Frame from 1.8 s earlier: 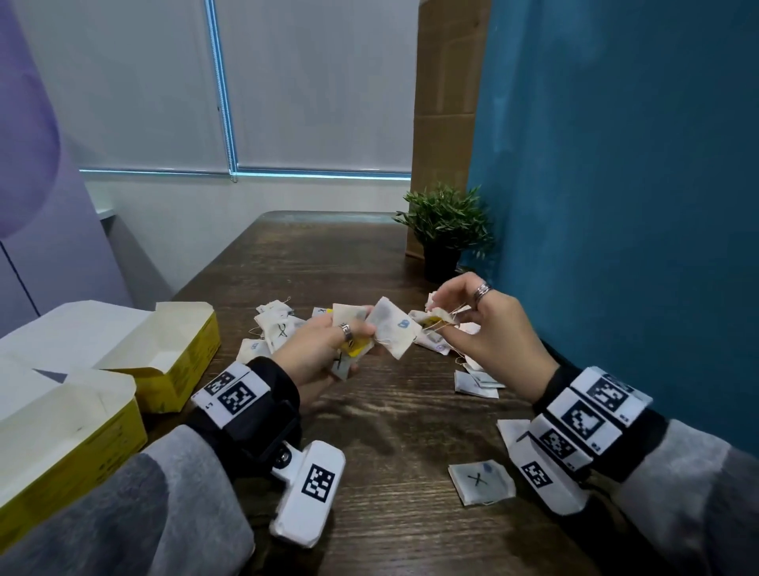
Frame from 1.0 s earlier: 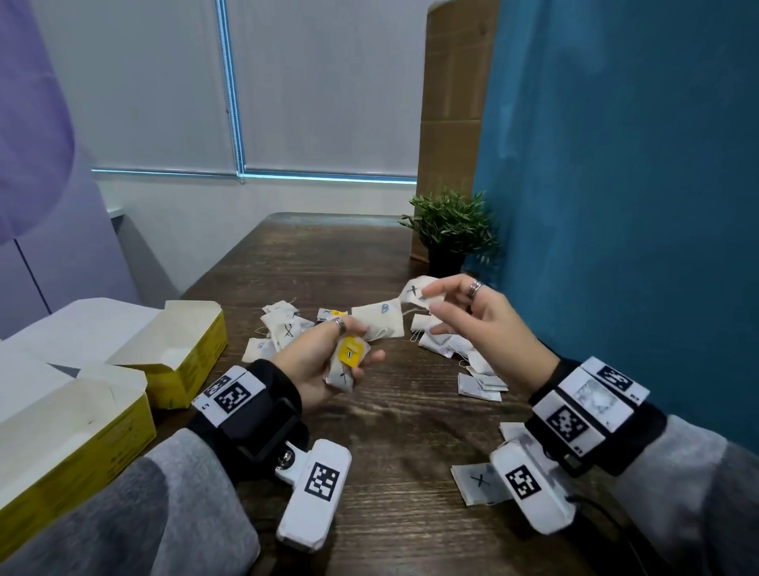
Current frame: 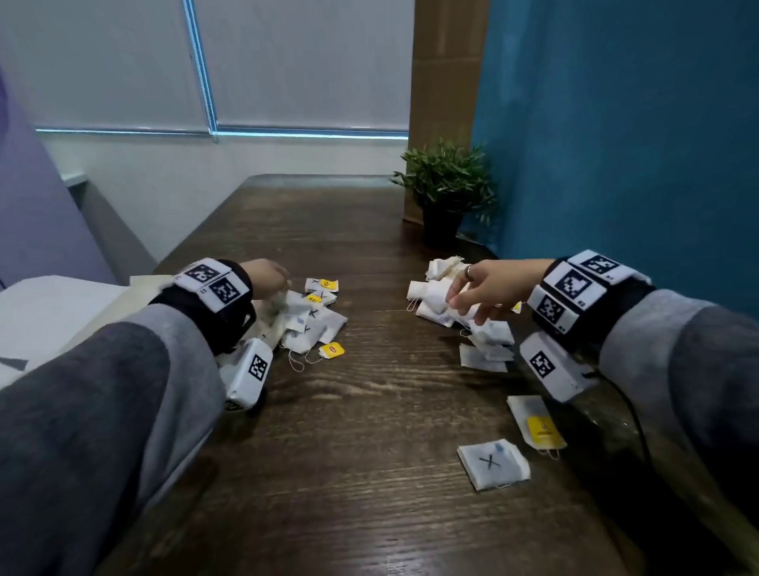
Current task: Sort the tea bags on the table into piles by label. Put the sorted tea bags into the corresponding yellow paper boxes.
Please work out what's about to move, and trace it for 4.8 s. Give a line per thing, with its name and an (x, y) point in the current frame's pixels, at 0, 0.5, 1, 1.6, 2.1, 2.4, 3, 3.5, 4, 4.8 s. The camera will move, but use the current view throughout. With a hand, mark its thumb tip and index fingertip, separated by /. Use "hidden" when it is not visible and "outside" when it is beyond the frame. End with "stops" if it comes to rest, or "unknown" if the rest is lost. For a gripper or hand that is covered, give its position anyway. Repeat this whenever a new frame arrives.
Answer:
yellow Green Tea box: (128, 303) (128, 303) (128, 303) (128, 303) (128, 303) (128, 303) (128, 303) (128, 303) (128, 303) (51, 321)
tea bag marked X: (493, 464) (493, 464) (494, 460) (384, 319) (370, 339) (322, 309) (296, 303) hidden hidden hidden
tea bag with blue mark and yellow tag: (536, 423) (536, 423) (562, 435) (478, 311) (404, 354) (337, 323) (311, 313) hidden hidden hidden
left hand: (286, 285)/(285, 278) (398, 332)/(402, 324) (489, 475)/(490, 436) (393, 343)/(410, 311) (388, 346)/(400, 337) (339, 317)/(337, 305) (303, 310)/(295, 293) (311, 309)/(287, 287) (186, 220)/(178, 209) (41, 266)/(14, 259)
right hand: (448, 305)/(449, 306) (506, 357)/(493, 341) (520, 416)/(520, 399) (474, 302)/(478, 292) (406, 328)/(419, 321) (425, 269)/(428, 276) (488, 371)/(473, 348) (469, 331)/(471, 314) (292, 297)/(292, 289) (203, 316)/(193, 320)

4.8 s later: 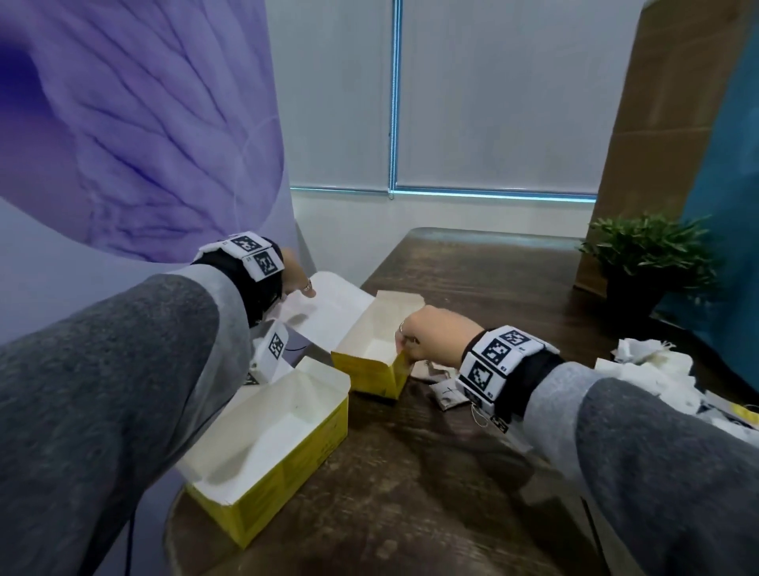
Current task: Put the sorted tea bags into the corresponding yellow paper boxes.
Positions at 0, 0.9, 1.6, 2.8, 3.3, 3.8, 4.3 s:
yellow Green Tea box: (377, 346) (697, 353) (647, 378) (597, 376) (626, 368) (632, 395) (607, 370)
small stack of tea bags: outside outside outside outside outside outside (730, 449)
left hand: (312, 293)/(294, 285) (628, 372)/(593, 282) (585, 393)/(549, 311) (553, 414)/(532, 323) (558, 405)/(522, 324) (573, 422)/(562, 316) (554, 397)/(517, 306)
right hand: (409, 353)/(398, 354) (637, 360)/(629, 335) (709, 365)/(679, 338) (649, 312)/(638, 331) (655, 363)/(660, 354) (660, 323)/(670, 335) (732, 438)/(721, 416)

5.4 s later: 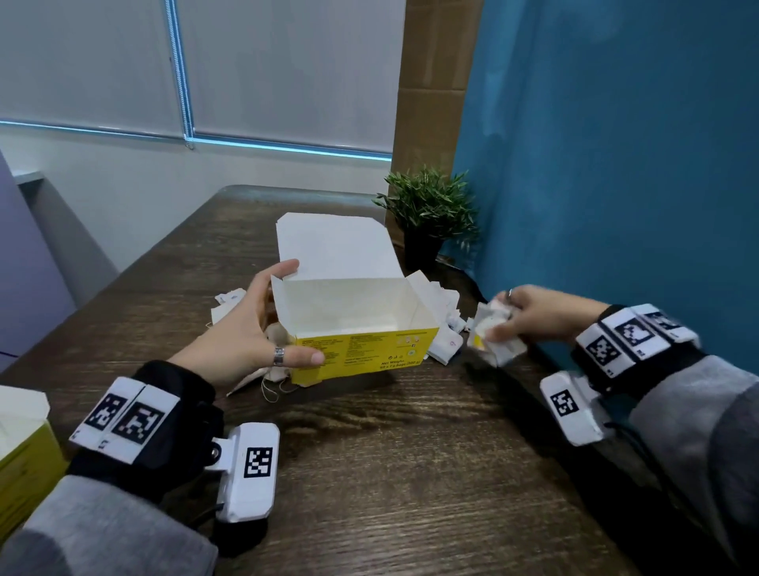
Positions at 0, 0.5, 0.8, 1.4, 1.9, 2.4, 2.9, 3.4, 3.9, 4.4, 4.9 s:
yellow Green Tea box: (353, 327) (363, 336) (357, 325) (326, 305) (327, 306) (327, 307) (340, 322) (350, 329) (328, 307) (311, 298) (307, 295)
small stack of tea bags: (496, 334) (349, 314) (349, 323) hidden hidden hidden hidden hidden hidden hidden hidden
handful of tea bags with yellow tags: hidden hidden hidden (439, 340) (436, 336) (437, 356) (399, 232) (342, 233) (291, 292) stops
tea bag with yellow Relax tag: hidden hidden hidden hidden hidden hidden (438, 304) (336, 505) (336, 505) (346, 506) (428, 298)
left hand: (319, 373)/(304, 261) (329, 377)/(314, 264) (324, 368)/(302, 262) (306, 347)/(270, 249) (313, 336)/(266, 253) (303, 348)/(268, 250) (325, 350)/(290, 262) (323, 368)/(304, 269) (307, 335)/(268, 251) (303, 326)/(244, 247) (300, 322)/(240, 245)
right hand: (483, 337)/(489, 326) (343, 321)/(332, 298) (396, 246)/(395, 241) (476, 341)/(481, 327) (416, 338)/(427, 325) (411, 361)/(415, 336) (387, 242)/(391, 213) (334, 242)/(341, 213) (331, 237)/(343, 261) (342, 499)/(327, 479) (423, 293)/(434, 295)

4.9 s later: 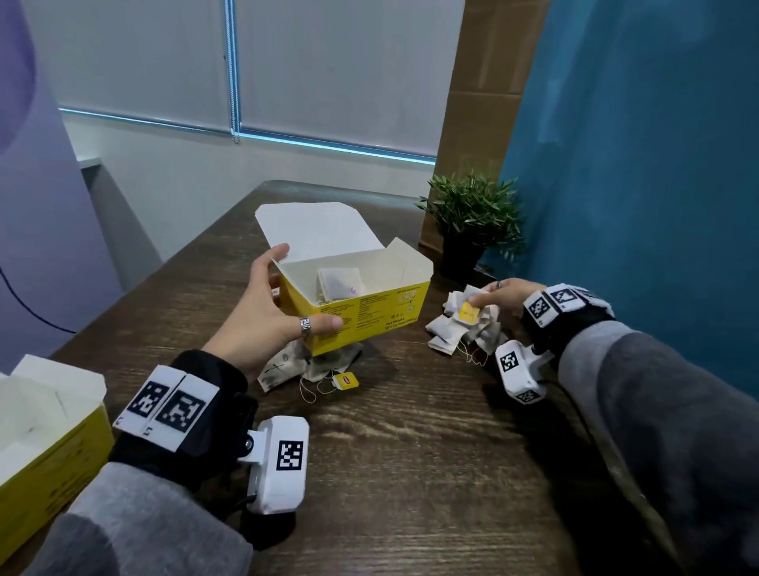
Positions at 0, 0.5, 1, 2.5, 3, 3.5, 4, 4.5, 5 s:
yellow Green Tea box: (353, 297) (356, 302) (385, 326) (388, 328) (385, 327) (387, 325) (381, 323) stops
tea bag with yellow Relax tag: (471, 309) (483, 327) (475, 217) hidden hidden hidden hidden hidden hidden
large bunch of tea bags: (465, 325) (481, 329) (496, 216) (363, 309) (369, 292) (373, 307) (377, 309) (392, 305) (387, 299)
left hand: (348, 325)/(289, 242) (340, 323)/(292, 244) (359, 348)/(329, 259) (363, 356)/(337, 253) (364, 352)/(330, 253) (361, 353)/(331, 253) (359, 353)/(327, 253) (359, 351)/(326, 251) (358, 348)/(322, 249)
right hand: (464, 302)/(476, 305) (478, 326)/(485, 305) (477, 212)/(488, 174) (346, 330)/(353, 302) (371, 282)/(380, 282) (369, 294)/(379, 287) (365, 277)/(372, 276) (396, 287)/(393, 277) (384, 274)/(381, 271)

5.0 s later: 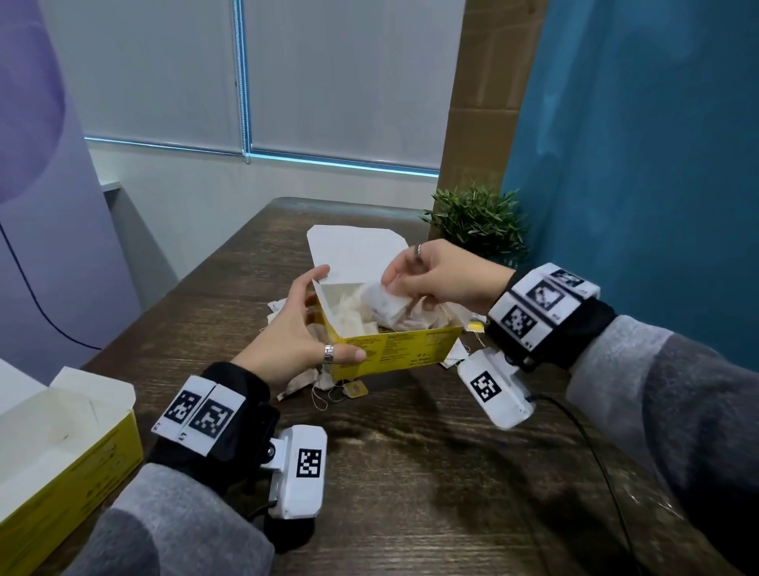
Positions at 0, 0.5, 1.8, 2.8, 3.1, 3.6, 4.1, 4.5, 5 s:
yellow Green Tea box: (387, 329) (350, 304) (355, 318) (391, 334) (395, 332) (389, 329) (392, 330) (392, 331) (393, 324)
large bunch of tea bags: (391, 309) (350, 298) (350, 298) hidden hidden hidden hidden hidden hidden
small bunch of tea bags: hidden (458, 334) (465, 312) (391, 268) (383, 295) (394, 311) (387, 317) (380, 320) (392, 302)
left hand: (366, 357)/(330, 264) (338, 327)/(289, 255) (342, 341)/(296, 269) (372, 363)/(337, 271) (369, 359)/(338, 271) (365, 358)/(333, 266) stops
right hand: (389, 286)/(386, 283) (446, 284)/(449, 292) (462, 313)/(479, 308) (383, 282)/(383, 268) (376, 299)/(387, 286) (415, 315)/(409, 288) (385, 315)/(398, 301) (383, 332)/(370, 313) (454, 189)/(451, 183)

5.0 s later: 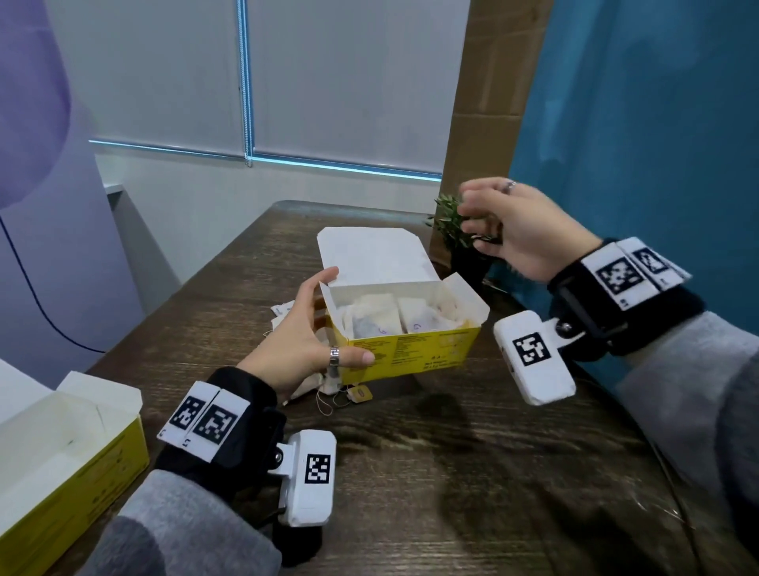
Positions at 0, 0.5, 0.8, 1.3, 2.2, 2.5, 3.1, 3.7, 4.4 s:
yellow Green Tea box: (400, 329) (409, 317) (437, 316) (482, 409) (473, 412) (472, 412) (480, 418) (487, 423) (478, 418)
left hand: (370, 360)/(341, 267) (372, 328)/(332, 260) (398, 322)/(388, 261) (449, 419)/(434, 341) (452, 413)/(451, 360) (451, 419)/(448, 359) (450, 381)/(477, 344) (420, 374)/(503, 365) (440, 412)/(467, 382)
right hand: (460, 195)/(457, 189) (466, 280)/(435, 298) (491, 295)/(471, 284) (511, 385)/(502, 353) (522, 435)/(498, 369) (519, 420)/(497, 365) (504, 368)/(466, 349) (491, 391)/(474, 353) (502, 425)/(473, 371)

